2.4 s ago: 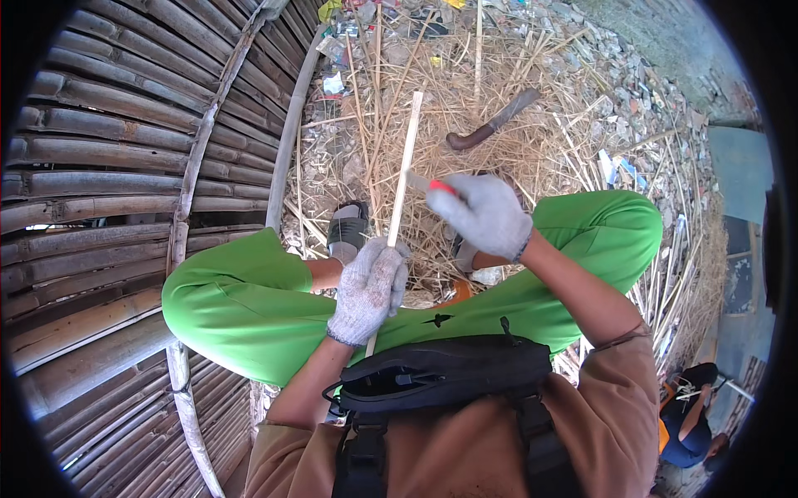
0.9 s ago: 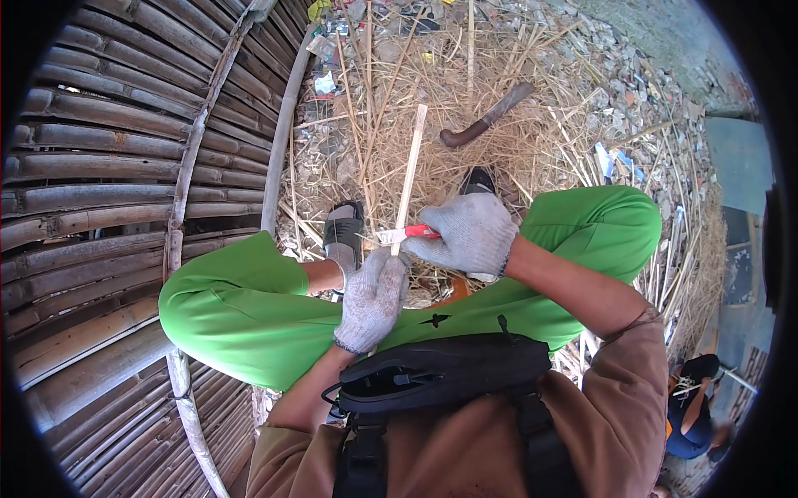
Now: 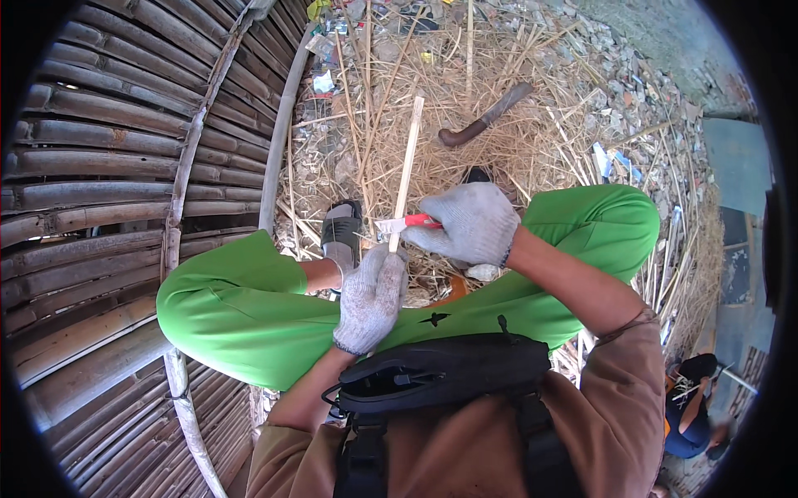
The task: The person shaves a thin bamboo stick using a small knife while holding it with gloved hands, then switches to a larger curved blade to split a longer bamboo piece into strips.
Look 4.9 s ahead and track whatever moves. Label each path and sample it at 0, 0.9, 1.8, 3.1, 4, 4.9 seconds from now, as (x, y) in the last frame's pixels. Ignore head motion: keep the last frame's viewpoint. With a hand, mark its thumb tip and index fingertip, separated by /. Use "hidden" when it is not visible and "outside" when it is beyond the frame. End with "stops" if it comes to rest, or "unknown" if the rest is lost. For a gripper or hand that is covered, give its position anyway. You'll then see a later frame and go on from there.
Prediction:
thin bamboo stick: (399, 214) (395, 210) (393, 221) (417, 243) (411, 231) (403, 229)
small red-handled knife: (415, 220) (409, 220) (436, 156) (521, 75) (455, 146) (455, 108)
left hand: (398, 259)/(399, 257) (396, 260)/(399, 254) (392, 268)/(391, 259) (402, 280)/(409, 281) (404, 274)/(412, 273) (394, 276)/(405, 282)
right hand: (412, 236)/(443, 224) (408, 229)/(441, 222) (429, 165)/(464, 171) (494, 91)/(517, 113) (445, 157)/(478, 155) (451, 126)/(484, 132)

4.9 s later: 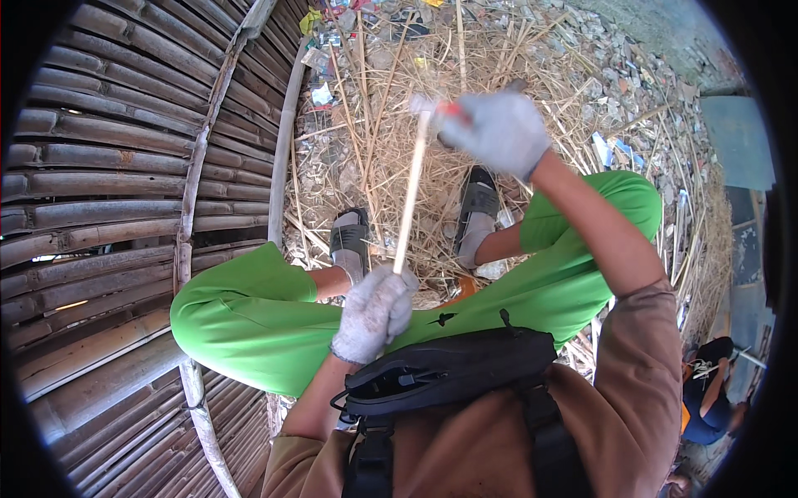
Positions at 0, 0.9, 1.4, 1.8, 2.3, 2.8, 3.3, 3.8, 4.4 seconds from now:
thin bamboo stick: (405, 232) (406, 215) (413, 229) (424, 246) (423, 250) (418, 252) (399, 262) (274, 392) (366, 63)
small red-handled knife: (448, 110) (426, 210) (481, 90) (463, 129) (484, 114) (451, 172) (516, 85) (430, 254) (447, 225)
left hand: (399, 277)/(410, 282) (404, 265)/(410, 264) (406, 279)/(416, 282) (424, 270)/(430, 274) (424, 267)/(431, 271) (419, 270)/(421, 275) (401, 303)/(406, 303) (353, 347)/(341, 343) (398, 244)/(368, 208)
right hand: (445, 128)/(479, 131) (421, 227)/(454, 212) (457, 100)/(458, 111) (433, 155)/(439, 166) (467, 130)/(486, 139) (437, 184)/(463, 182) (504, 91)/(508, 98) (420, 278)/(420, 247) (420, 235)/(406, 224)

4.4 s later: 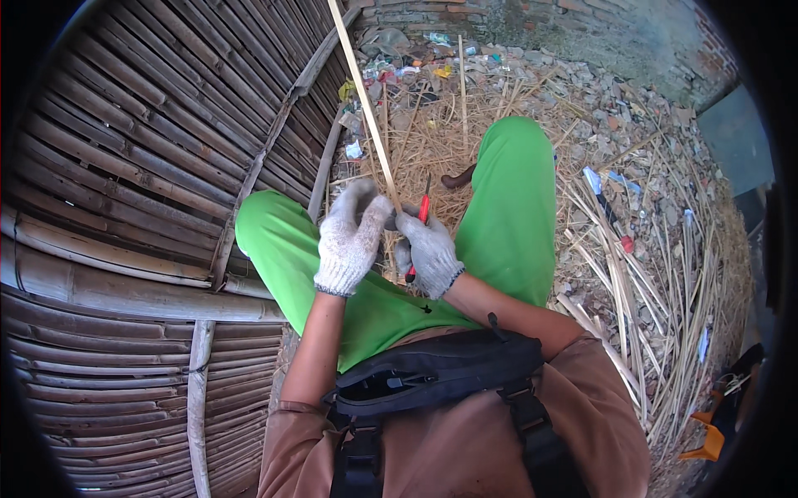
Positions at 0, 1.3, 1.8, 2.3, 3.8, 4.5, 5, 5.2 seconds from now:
thin bamboo stick: (363, 97) (427, 176) (420, 182) (448, 168) (348, 97) (368, 106) (379, 133) (380, 136)
small red-handled knife: (424, 209) (439, 171) (447, 203) (468, 163) (412, 73) (385, 144) (383, 178) (388, 173)
left hand: (379, 201)/(363, 182) (409, 218)/(428, 224) (411, 213)/(428, 220) (427, 220)/(437, 234) (356, 149)/(371, 150) (361, 164)/(373, 168) (369, 194)/(380, 199) (371, 199)/(382, 205)
right hand: (402, 212)/(396, 211) (441, 173)/(445, 177) (440, 210)/(455, 210) (456, 173)/(474, 178) (413, 73)/(428, 79) (378, 155)/(394, 141) (380, 186)/(397, 180) (383, 180)/(404, 174)

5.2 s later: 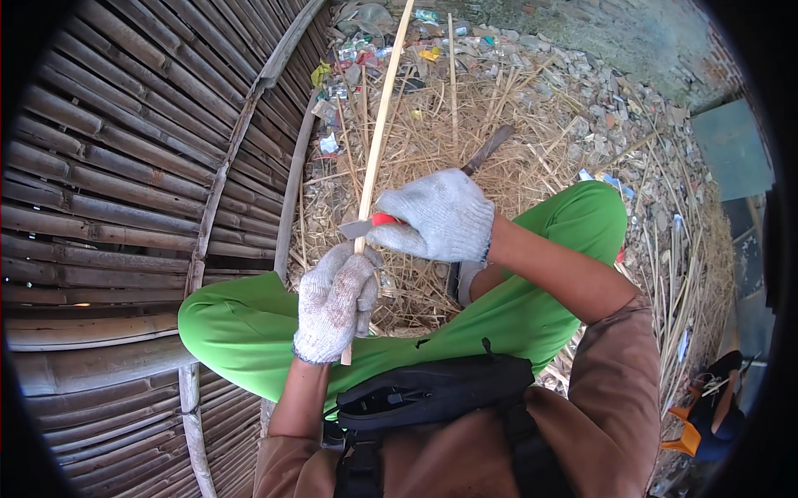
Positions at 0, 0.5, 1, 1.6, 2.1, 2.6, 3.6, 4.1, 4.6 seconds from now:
thin bamboo stick: (372, 172) (383, 180) (402, 172) (400, 181) (393, 184) (373, 190) (377, 187) (394, 196) (401, 207)
small red-handled knife: (382, 220) (400, 176) (402, 218) (432, 144) (458, 76) (502, 65) (390, 231) (397, 246) (444, 116)
left hand: (364, 261)/(376, 264) (370, 276)/(385, 281) (371, 286)/(386, 294) (358, 323)/(373, 326) (339, 352)/(355, 353) (346, 312)/(358, 316) (368, 264)/(382, 266) (369, 293)/(384, 295) (352, 332)/(369, 334)
right hand: (378, 234)/(401, 217) (395, 192)/(421, 189) (399, 229)/(414, 215) (426, 158)/(444, 146) (451, 89)/(471, 96) (495, 65)/(493, 78) (388, 245)/(406, 228) (393, 263)/(415, 247) (431, 141)/(446, 139)

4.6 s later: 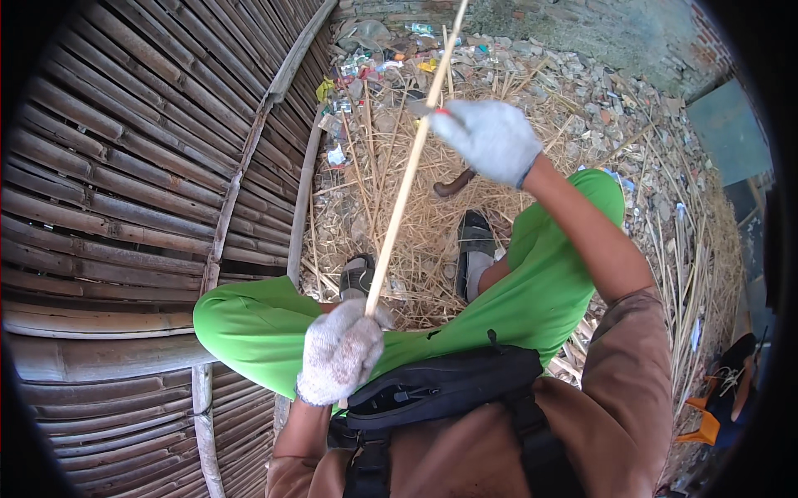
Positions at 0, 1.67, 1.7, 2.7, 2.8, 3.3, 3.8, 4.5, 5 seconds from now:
thin bamboo stick: (405, 193) (377, 225) (376, 226) (368, 227) (372, 228) (384, 224) (374, 222) (366, 219) (365, 214)
small red-handled knife: (440, 113) (408, 177) (405, 184) (419, 147) (412, 150) (398, 197) (379, 207) (383, 215) (376, 197)
left hand: (363, 310)/(379, 314) (381, 216)/(392, 219) (380, 217)/(391, 220) (372, 246)/(381, 245) (374, 247)/(383, 245) (381, 249)/(395, 246) (333, 134)/(343, 134) (369, 84)/(374, 88) (355, 70)/(363, 76)
right hand: (429, 135)/(445, 135) (398, 190)/(419, 187) (397, 194)/(418, 191) (416, 154)/(420, 162) (414, 152)/(414, 166) (388, 208)/(403, 212) (366, 228)/(391, 230) (375, 211)/(398, 212) (371, 206)/(394, 202)

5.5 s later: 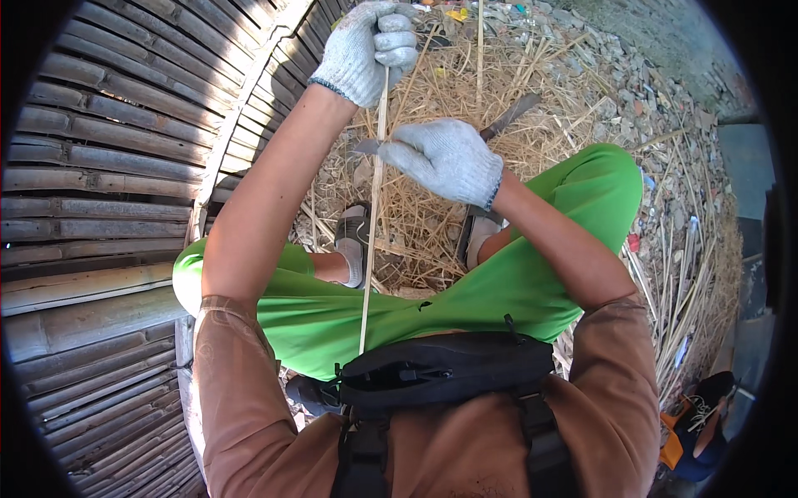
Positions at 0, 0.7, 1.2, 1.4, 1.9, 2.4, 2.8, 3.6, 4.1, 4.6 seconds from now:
thin bamboo stick: (378, 172) (359, 161) (414, 167) (417, 169) (392, 178) (396, 180) (393, 179) (404, 215) (352, 206) (381, 187)
small red-handled knife: (389, 148) (428, 124) (445, 110) (434, 121) (417, 148) (417, 166) (414, 159) (453, 106) (478, 94) (396, 183)
left hand: (390, 4)/(397, 13) (371, 18)/(379, 21) (406, 154)/(423, 163) (416, 188)/(424, 185) (393, 180)/(404, 177) (400, 189)/(405, 189) (396, 191)/(402, 188) (395, 265)/(397, 254) (353, 271)/(363, 267) (385, 206)/(394, 207)
right hand: (385, 162)/(404, 166) (407, 147)/(424, 148) (415, 117)/(422, 130) (418, 126)/(425, 138) (417, 156)/(419, 149) (419, 169)/(429, 166) (420, 159)/(427, 157) (460, 113)/(464, 111) (474, 96)/(483, 103) (399, 189)/(411, 180)

